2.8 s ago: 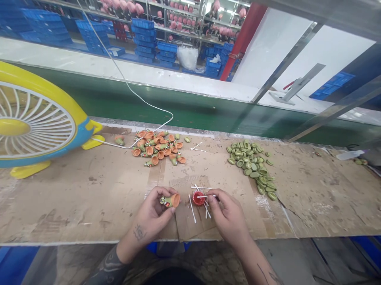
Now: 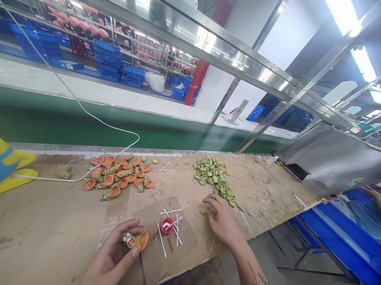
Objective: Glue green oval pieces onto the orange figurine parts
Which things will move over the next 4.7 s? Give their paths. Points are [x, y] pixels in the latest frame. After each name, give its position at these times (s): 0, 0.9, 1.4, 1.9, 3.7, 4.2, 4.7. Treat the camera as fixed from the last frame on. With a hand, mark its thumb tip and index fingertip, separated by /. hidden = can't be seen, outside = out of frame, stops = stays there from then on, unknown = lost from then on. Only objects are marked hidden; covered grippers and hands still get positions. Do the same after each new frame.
orange and green figurine: [136, 241] [136, 265] [135, 283] outside hidden hidden hidden
orange and green figurine: [64, 173] [64, 173] [64, 173] [64, 173] [64, 173] [92, 199] [126, 232]
green oval piece: [204, 210] [150, 256] [149, 273] outside hidden hidden hidden
left hand: [141, 239]/[139, 223] [141, 274]/[141, 257] outside/[143, 273] outside/[136, 274] unknown
right hand: [210, 210]/[202, 201] [156, 267]/[144, 254] [157, 275]/[139, 280] outside/[136, 280] unknown

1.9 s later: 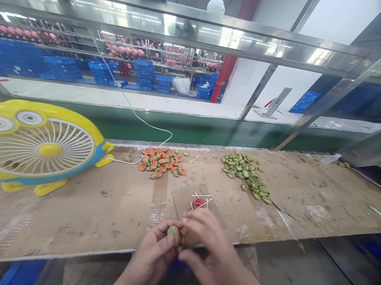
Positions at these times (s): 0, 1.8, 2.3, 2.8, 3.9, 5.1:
orange and green figurine: [127, 158] [127, 158] [144, 177] [168, 203] [183, 215] [183, 214]
white cotton swab: [204, 203] [204, 203] [204, 203] hidden [197, 208] [205, 203]

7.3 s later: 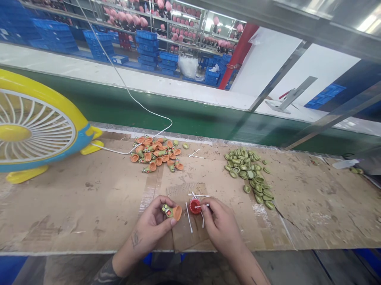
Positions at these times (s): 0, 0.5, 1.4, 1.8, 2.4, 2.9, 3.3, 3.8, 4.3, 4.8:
orange and green figurine: [173, 211] [174, 212] [174, 212] [172, 212] [174, 212] [171, 219] [171, 220] [171, 222] [168, 225] [168, 227]
white cotton swab: [202, 206] [193, 212] [204, 206] [202, 210] stops
green oval piece: [247, 188] [247, 188] [247, 188] [243, 195] [238, 203] [193, 225] [209, 218] [223, 212] [177, 228] [177, 228]
left hand: [176, 218]/[173, 207] [174, 213]/[177, 196] [171, 207]/[175, 195] [171, 205]/[174, 195] [173, 211]/[174, 196] [174, 228]/[173, 214] [174, 228]/[173, 215] [174, 231]/[173, 216] [173, 239]/[172, 220] [174, 242]/[172, 222]
right hand: [204, 205]/[198, 208] [198, 210]/[193, 213] [208, 206]/[203, 205] [248, 193]/[241, 185] [238, 207]/[233, 198] [197, 229]/[194, 216] [235, 202]/[237, 210] [222, 216]/[220, 207] [177, 236]/[179, 219] [179, 232]/[178, 219]

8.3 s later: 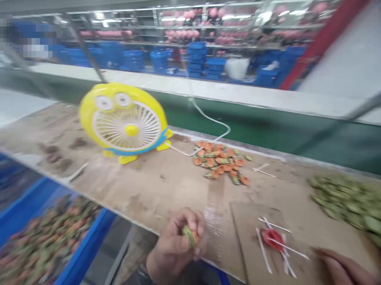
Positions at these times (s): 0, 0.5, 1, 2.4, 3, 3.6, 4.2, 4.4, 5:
orange and green figurine: [212, 174] [212, 174] [212, 174] [253, 227] [253, 229] [256, 232] [255, 226] [255, 226] [250, 225]
white cotton swab: [289, 248] [289, 248] [289, 248] [289, 239] [304, 245] [280, 238] [283, 234] [296, 237] [287, 234]

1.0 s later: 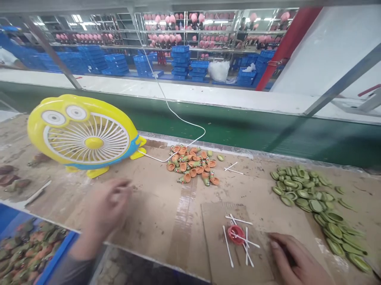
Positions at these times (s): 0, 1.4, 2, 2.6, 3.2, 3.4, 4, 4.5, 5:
orange and green figurine: [185, 179] [219, 231] [218, 233] [220, 235] [220, 230] [220, 229] [217, 229] [214, 223] [216, 227]
white cotton swab: [248, 241] [250, 239] [258, 243] [239, 239] [247, 234] [254, 236] [243, 235] [246, 234] [240, 234]
left hand: [131, 188]/[130, 185] [217, 232]/[222, 221] [217, 231]/[222, 229] [219, 234]/[226, 232] [218, 230]/[223, 223] [216, 231]/[222, 224] [216, 232]/[223, 222] [215, 227]/[220, 213] [217, 231]/[223, 221]
right hand: [274, 245]/[270, 239] [256, 244]/[247, 241] [266, 246]/[259, 245] [247, 243]/[240, 248] [250, 236]/[243, 237] [258, 238]/[251, 239] [252, 238]/[244, 238] [250, 235]/[242, 237] [246, 233]/[238, 235]

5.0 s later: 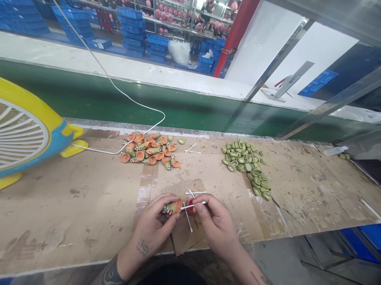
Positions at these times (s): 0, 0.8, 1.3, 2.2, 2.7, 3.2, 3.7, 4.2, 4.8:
orange and green figurine: [173, 207] [170, 205] [166, 203] [169, 210] [168, 209] stops
white cotton swab: [193, 206] [201, 202] [203, 202] [187, 207] [199, 203] [194, 199] stops
green oval piece: hidden hidden hidden hidden hidden hidden hidden [238, 189] [228, 198]
left hand: [175, 210]/[179, 200] [174, 209]/[174, 199] [168, 206]/[169, 200] [171, 213]/[173, 211] [169, 208]/[172, 206] stops
right hand: [197, 204]/[191, 207] [203, 200]/[198, 204] [206, 199]/[201, 204] [192, 204]/[188, 210] [201, 199]/[198, 207] [259, 179]/[257, 178] [254, 180]/[252, 176] [243, 188]/[239, 183] [230, 204]/[228, 196]

